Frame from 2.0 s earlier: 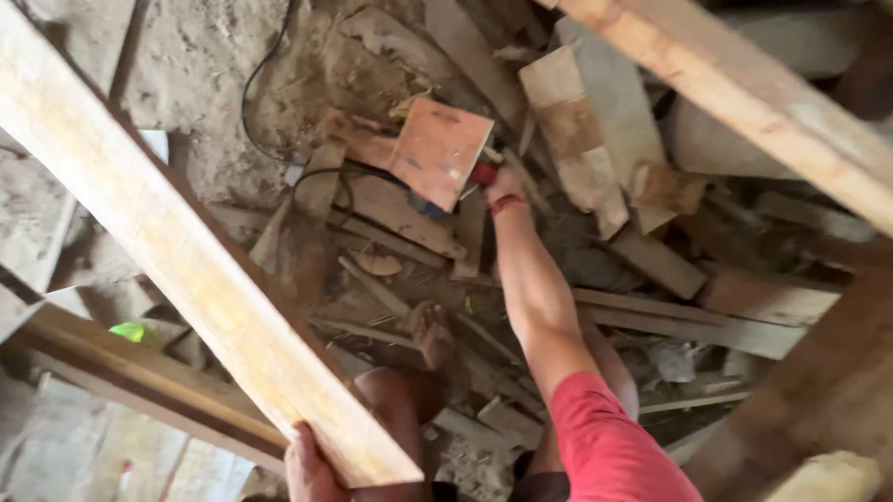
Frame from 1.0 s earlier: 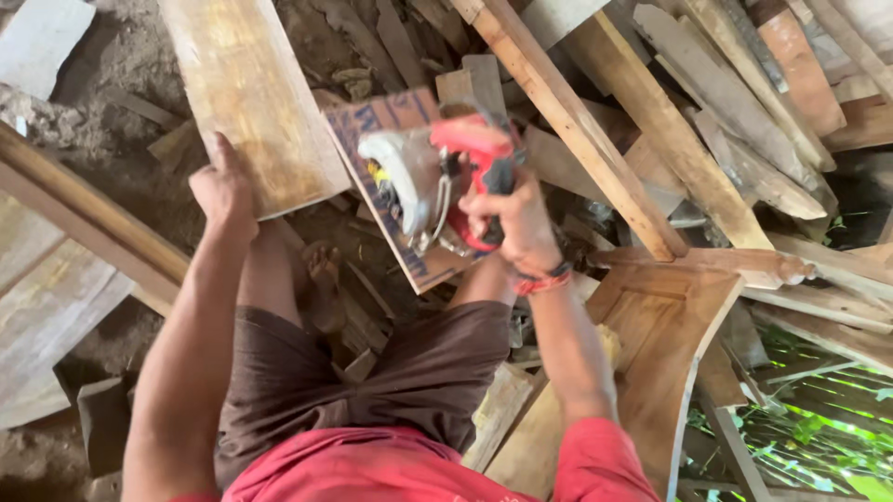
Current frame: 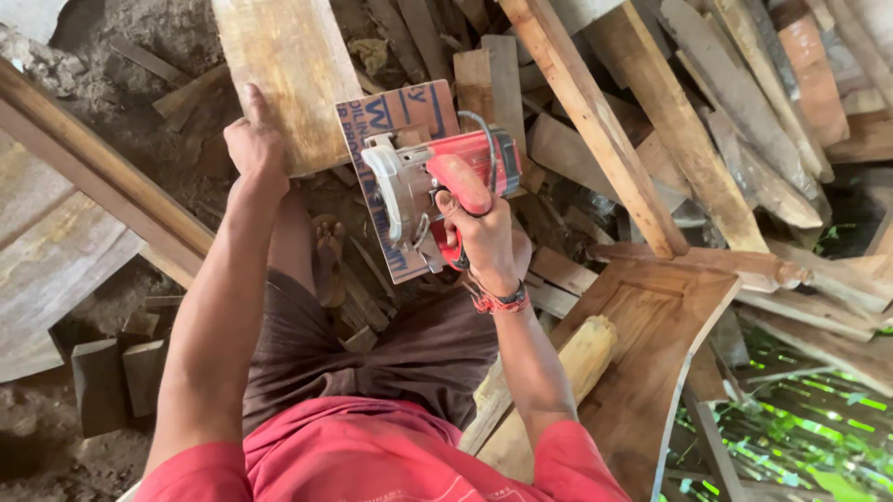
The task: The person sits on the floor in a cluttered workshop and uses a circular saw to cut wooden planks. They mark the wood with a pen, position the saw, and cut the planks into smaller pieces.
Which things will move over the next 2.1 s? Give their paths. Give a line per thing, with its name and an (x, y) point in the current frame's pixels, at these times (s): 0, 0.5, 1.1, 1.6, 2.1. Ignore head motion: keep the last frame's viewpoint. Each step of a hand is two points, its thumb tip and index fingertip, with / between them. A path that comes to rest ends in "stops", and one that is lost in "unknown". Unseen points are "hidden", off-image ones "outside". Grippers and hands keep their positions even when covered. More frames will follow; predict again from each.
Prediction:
long wooden plank: (283, 63) (286, 61) (272, 49) (265, 43) (280, 69)
red circular saw: (426, 179) (420, 168) (414, 165) (414, 150) (400, 107)
left hand: (253, 85)/(277, 125) (252, 86)/(280, 131) (243, 91)/(274, 133) (246, 96)/(272, 137) (249, 100)/(276, 145)
right hand: (440, 194)/(441, 196) (432, 177)/(434, 184) (422, 167)/(425, 171) (414, 149)/(421, 149) (396, 101)/(408, 102)

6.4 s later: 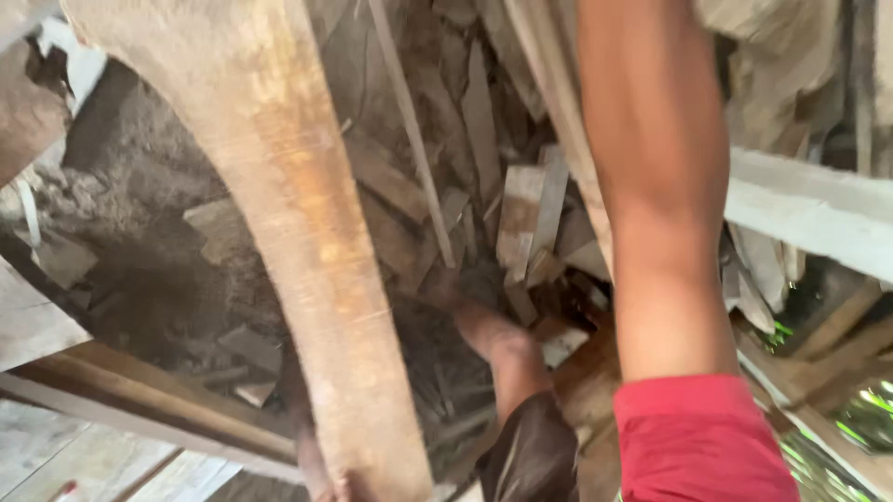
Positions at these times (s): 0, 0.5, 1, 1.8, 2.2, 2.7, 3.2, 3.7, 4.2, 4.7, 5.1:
long wooden plank: (286, 195) (286, 241) (238, 328) (138, 361) (141, 324) (54, 392) (58, 307) (22, 264) (276, 246) (334, 266) (337, 277)
red circular saw: hidden (534, 185) (659, 456) (598, 410) (499, 341) (497, 322) (498, 308) (497, 314) (495, 308) (511, 318) (511, 318)
left hand: (342, 446)/(357, 467) (317, 436)/(321, 416) (204, 471)/(211, 466) (228, 350)/(109, 339) (200, 348)/(89, 335) outside outside (175, 320)/(197, 302) (288, 331)/(307, 335) (332, 356)/(340, 369) (315, 389)/(329, 385)
right hand: outside/(489, 7) (593, 143)/(581, 153) (782, 485)/(756, 453) (666, 430)/(652, 403) (531, 346)/(528, 331) (509, 326)/(515, 314) (520, 313)/(516, 306) (517, 313)/(518, 300) (513, 305)/(511, 297) (524, 314)/(523, 306) (528, 319)/(528, 307)

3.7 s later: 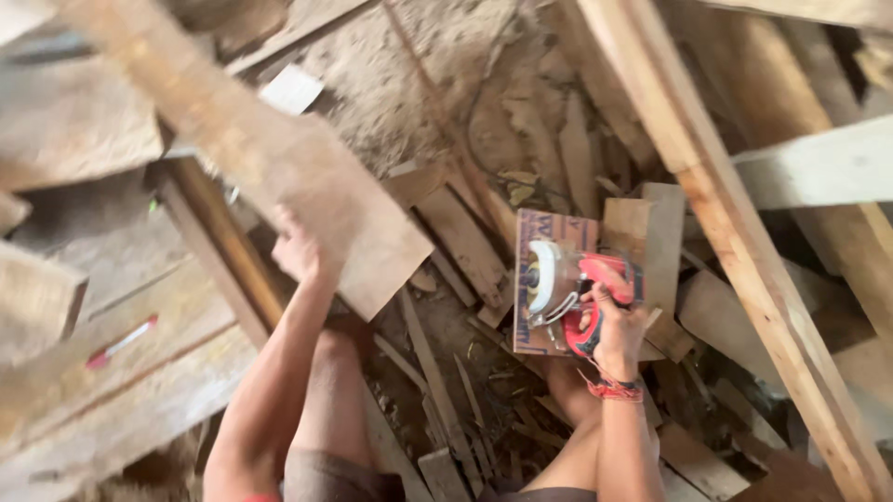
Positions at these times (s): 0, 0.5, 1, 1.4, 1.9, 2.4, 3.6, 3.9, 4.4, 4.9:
long wooden plank: (216, 119) (365, 137) (407, 181) (408, 196) (384, 210) (384, 213) (409, 238) (423, 234) (433, 208) (432, 215)
red circular saw: (572, 286) (573, 291) (594, 304) (592, 302) (591, 304) (592, 307) (597, 331) (590, 397) (512, 450) (511, 450)
left hand: (279, 204)/(301, 223) (353, 224)/(370, 257) (385, 278)/(391, 310) (359, 302)/(376, 323) (357, 336)/(373, 354) (351, 332)/(360, 340) (365, 316)/(378, 325) (381, 305)/(397, 329) (389, 291)/(397, 301) (389, 289)/(396, 305)
right hand: (597, 284)/(599, 272) (595, 288)/(595, 283) (609, 298)/(610, 295) (614, 302)/(616, 295) (613, 306)/(614, 300) (609, 305)/(609, 304) (619, 334)/(622, 326) (618, 438)/(617, 435) (509, 495)/(522, 484) (503, 489)/(516, 474)

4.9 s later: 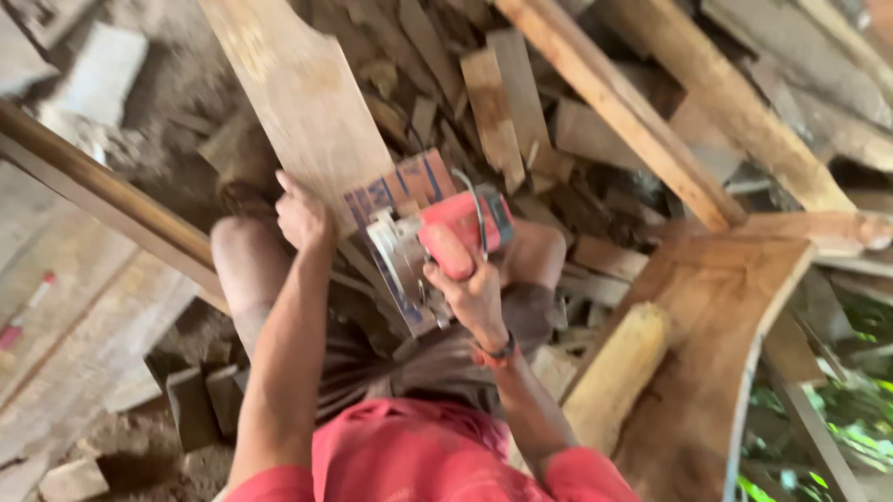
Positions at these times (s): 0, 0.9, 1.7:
long wooden plank: (293, 91) (306, 124) (305, 140)
red circular saw: (426, 240) (418, 217) (396, 187)
right hand: (429, 268)/(439, 260) (420, 251)/(434, 242) (397, 214)/(415, 208)

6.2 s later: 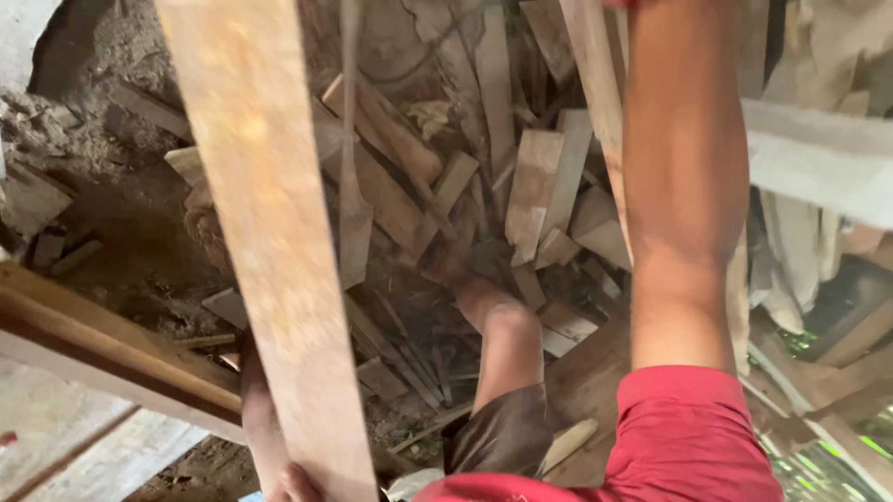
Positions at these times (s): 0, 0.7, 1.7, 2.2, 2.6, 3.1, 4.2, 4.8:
long wooden plank: (265, 195) (239, 256) (185, 229) (230, 218) (250, 217) (283, 338) outside (207, 464)
red circular saw: hidden (525, 340) (440, 188) (451, 175) (442, 168) stops
left hand: (285, 449)/(305, 458) (251, 374)/(278, 352) (238, 411)/(239, 392) (279, 398)/(276, 373) (273, 382)/(292, 378) (333, 455)/(326, 445) outside outside

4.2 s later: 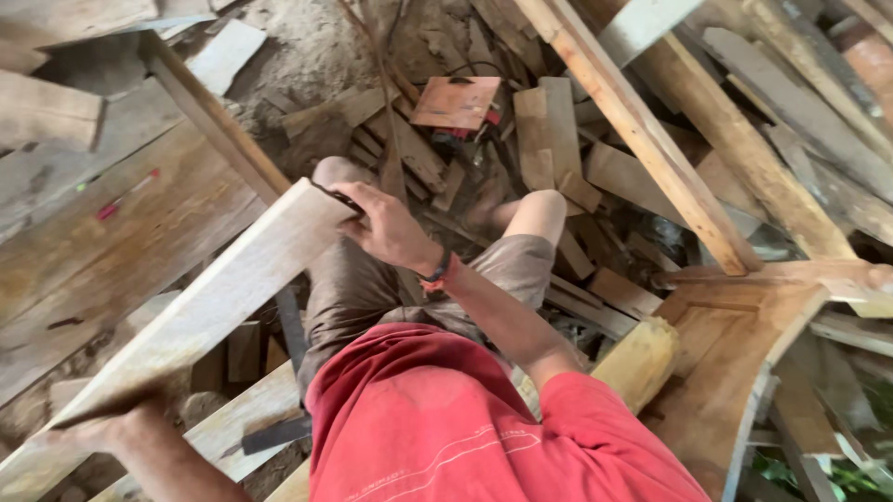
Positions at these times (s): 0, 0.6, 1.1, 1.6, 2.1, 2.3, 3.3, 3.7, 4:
long wooden plank: (167, 339) (254, 268) (148, 314) (83, 362) (86, 361) (95, 355) (160, 320) (132, 343) (125, 351)
left hand: (33, 417)/(58, 380) (277, 250)/(290, 245) (133, 316)/(152, 309) (57, 361)/(73, 352) (66, 358)/(84, 354) (69, 359)/(86, 353) (127, 336)/(148, 323) (115, 343)/(130, 336) (114, 342)/(124, 342)
right hand: (340, 225)/(333, 183) (462, 82)/(475, 102) (354, 151)/(356, 141) (312, 223)/(300, 195) (308, 222)/(299, 186) (318, 226)/(311, 191) (316, 226)/(314, 196) (333, 225)/(329, 205) (336, 225)/(333, 210)

